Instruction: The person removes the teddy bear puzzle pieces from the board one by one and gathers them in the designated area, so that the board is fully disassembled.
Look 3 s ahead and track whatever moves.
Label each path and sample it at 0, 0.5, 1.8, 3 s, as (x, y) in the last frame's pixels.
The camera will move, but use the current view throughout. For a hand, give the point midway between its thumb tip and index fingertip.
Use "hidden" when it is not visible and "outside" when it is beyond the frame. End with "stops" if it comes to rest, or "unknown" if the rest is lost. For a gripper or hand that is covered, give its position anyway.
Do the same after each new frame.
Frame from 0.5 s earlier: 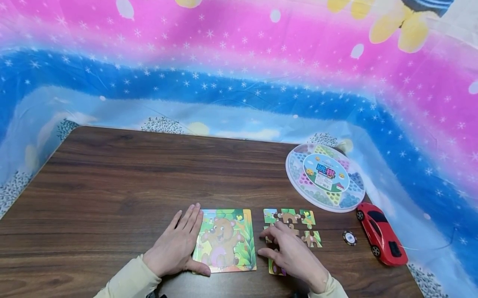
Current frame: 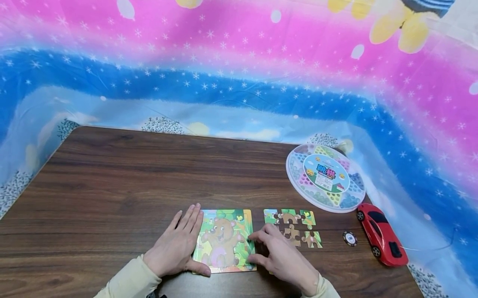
green jigsaw puzzle piece: (242, 255) (242, 254) (241, 255) (313, 245)
right hand: (242, 244) (240, 251) (241, 251) (307, 238)

